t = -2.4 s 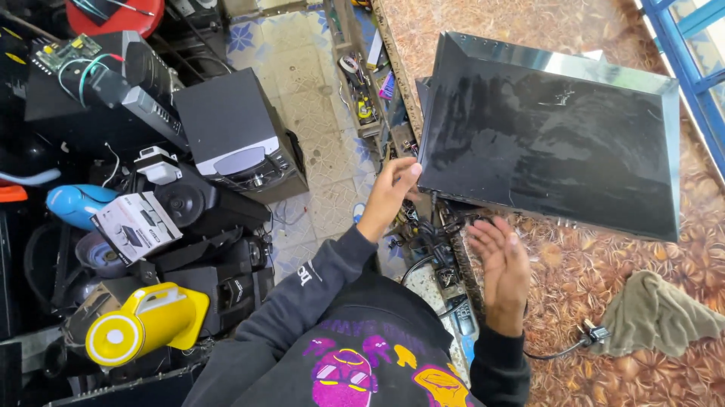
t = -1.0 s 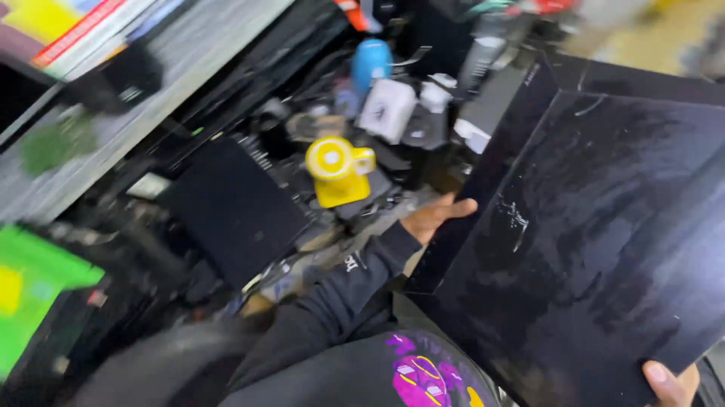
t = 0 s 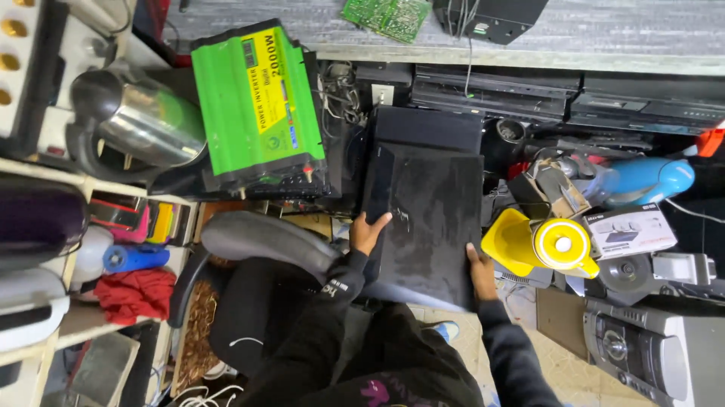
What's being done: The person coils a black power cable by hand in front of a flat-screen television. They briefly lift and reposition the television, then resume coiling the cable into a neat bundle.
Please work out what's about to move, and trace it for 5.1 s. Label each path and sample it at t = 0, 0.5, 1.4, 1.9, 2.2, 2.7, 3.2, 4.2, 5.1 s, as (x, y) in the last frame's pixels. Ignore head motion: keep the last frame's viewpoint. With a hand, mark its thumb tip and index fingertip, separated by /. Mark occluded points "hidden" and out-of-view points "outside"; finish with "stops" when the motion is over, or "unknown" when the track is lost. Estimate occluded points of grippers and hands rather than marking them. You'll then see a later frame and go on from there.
black DVD player with white scuff mark: (424, 224) (424, 173) (385, 193) (268, 330) stops
left hand: (388, 215)/(372, 218) (381, 169)/(363, 173) (342, 195)/(336, 208) (376, 311)/(377, 332) outside outside outside outside (488, 386)/(469, 406)
right hand: (469, 237)/(474, 243) (452, 191)/(456, 201) (456, 339)/(455, 327) outside outside outside outside outside outside

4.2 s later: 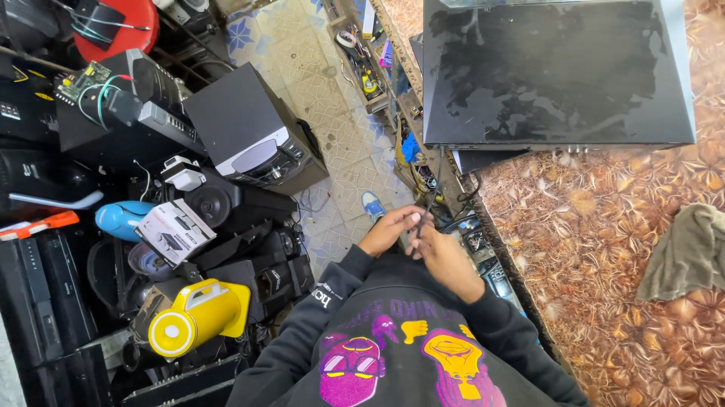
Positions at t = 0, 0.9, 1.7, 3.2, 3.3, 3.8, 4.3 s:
black power cable with plug: (423, 223) (384, 218) (355, 189) (431, 208) (427, 211) (454, 197) (458, 172)
left hand: (418, 213)/(429, 211) (319, 218)/(331, 244) (270, 233)/(294, 266) (420, 186)/(444, 190) (435, 173)/(456, 175) (442, 160)/(446, 174) (456, 181)/(459, 199)
right hand: (409, 241)/(412, 246) (397, 243)/(386, 213) (399, 213)/(404, 222) (425, 232)/(407, 240) (417, 242)/(401, 262) (446, 226)/(449, 234) (466, 145)/(467, 161)

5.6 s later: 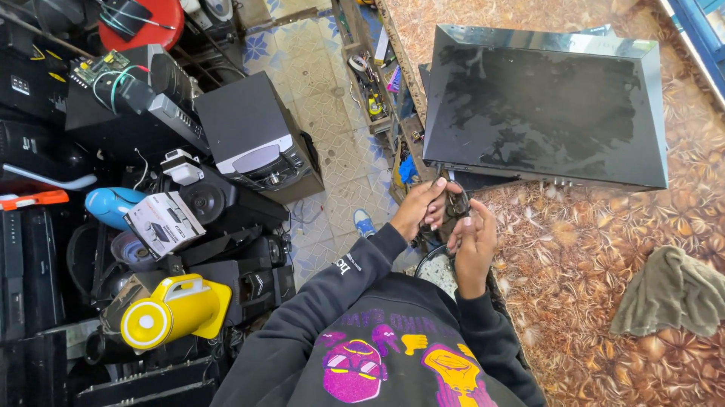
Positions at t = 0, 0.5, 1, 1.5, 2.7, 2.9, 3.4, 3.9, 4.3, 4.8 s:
black power cable with plug: (453, 203) (452, 196) (452, 195) (434, 196) (423, 204) (431, 194) (441, 181) (436, 196) (429, 201) (423, 196)
left hand: (442, 178)/(457, 185) (444, 180)/(460, 198) (445, 181)/(456, 205) (427, 171)/(457, 180) (431, 177)/(424, 204) (422, 174)/(446, 191) (445, 179)/(427, 210) (428, 172)/(453, 192) (427, 167)/(438, 203) (423, 167)/(438, 202)
right hand: (470, 218)/(472, 201) (470, 211)/(472, 193) (471, 209)/(472, 190) (442, 219)/(443, 198) (401, 235)/(405, 237) (437, 189)/(434, 187) (448, 165)/(458, 171) (443, 217)/(426, 232) (429, 241)/(420, 262) (399, 245)/(407, 247)

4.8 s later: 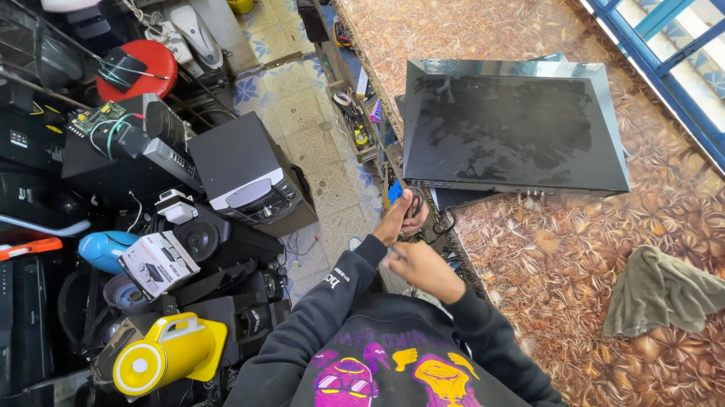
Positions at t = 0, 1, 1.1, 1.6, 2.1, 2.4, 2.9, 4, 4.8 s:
black power cable with plug: (410, 215) (423, 222) (425, 225) (414, 209) (416, 207) (420, 198) (425, 210) (424, 229) (421, 213)
left hand: (407, 188)/(425, 219) (417, 191)/(421, 214) (417, 189)/(422, 211) (428, 192)/(413, 217) (404, 191)/(418, 220) (428, 195)/(421, 219) (415, 188)/(437, 204) (415, 178)/(412, 211) (415, 182)/(417, 212)
right hand: (391, 263)/(398, 265) (437, 243)/(427, 264) (428, 256)/(420, 278) (393, 269)/(399, 279) (419, 191)/(414, 195) (427, 182)/(436, 187) (440, 220)/(427, 240) (452, 282)/(443, 273) (420, 202)/(425, 199)

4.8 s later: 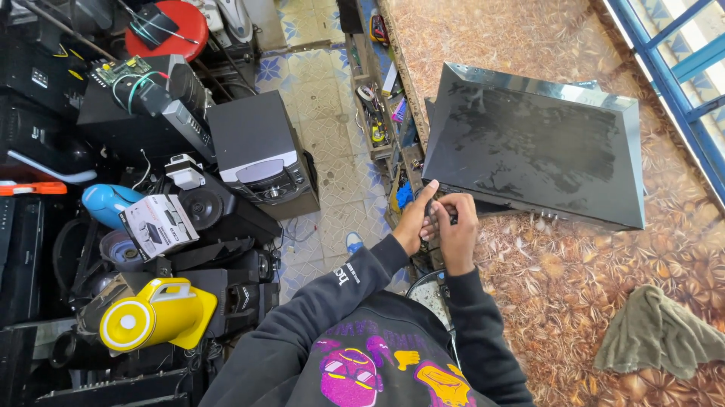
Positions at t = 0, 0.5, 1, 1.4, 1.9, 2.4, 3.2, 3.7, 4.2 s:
left hand: (437, 183)/(433, 212) (431, 181)/(437, 210) (426, 185)/(440, 209) (425, 185)/(444, 204) (427, 184)/(440, 203) (424, 185)/(440, 206) (424, 182)/(439, 205) (424, 230)/(411, 195) (450, 221)/(457, 180)
right hand: (438, 203)/(443, 201) (449, 239)/(457, 213) (439, 234)/(453, 211) (435, 231)/(447, 210) (433, 243)/(440, 214) (426, 237)/(429, 218) (418, 233)/(418, 211) (431, 224)/(423, 208) (442, 217)/(437, 203)

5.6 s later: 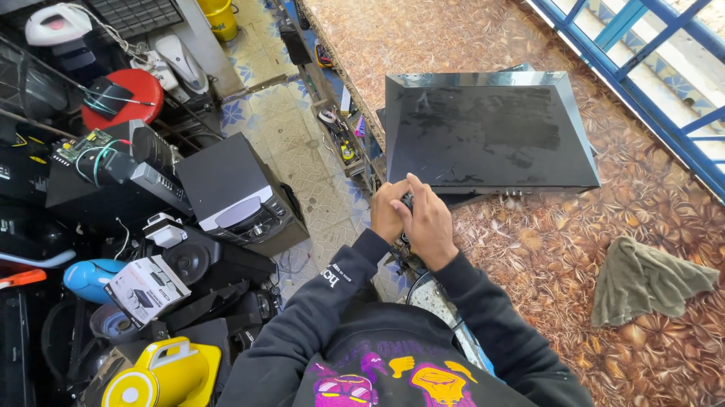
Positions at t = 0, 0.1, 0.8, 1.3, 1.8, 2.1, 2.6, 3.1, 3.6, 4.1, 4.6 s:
black power cable with plug: (406, 206) (405, 199) (400, 200) (385, 201) (390, 201) (392, 202) (401, 210) (404, 202) (404, 200) (400, 210) (398, 203)
left hand: (420, 200)/(406, 198) (417, 200)/(405, 196) (409, 189)/(415, 187) (389, 182)/(404, 185) (391, 178)/(394, 193) (401, 178)/(406, 186) (390, 167)/(405, 193) (388, 171)/(407, 189) (403, 171)/(414, 190) (409, 182)/(401, 201) (390, 176)/(387, 203)
right hand: (392, 200)/(409, 173) (393, 194)/(405, 169) (406, 199)/(407, 177) (398, 215)/(393, 196) (399, 217)/(398, 197) (406, 222)/(397, 198) (414, 230)/(405, 223) (410, 220)/(406, 215) (412, 210)/(405, 204) (398, 226)/(408, 228) (402, 184)/(389, 187)

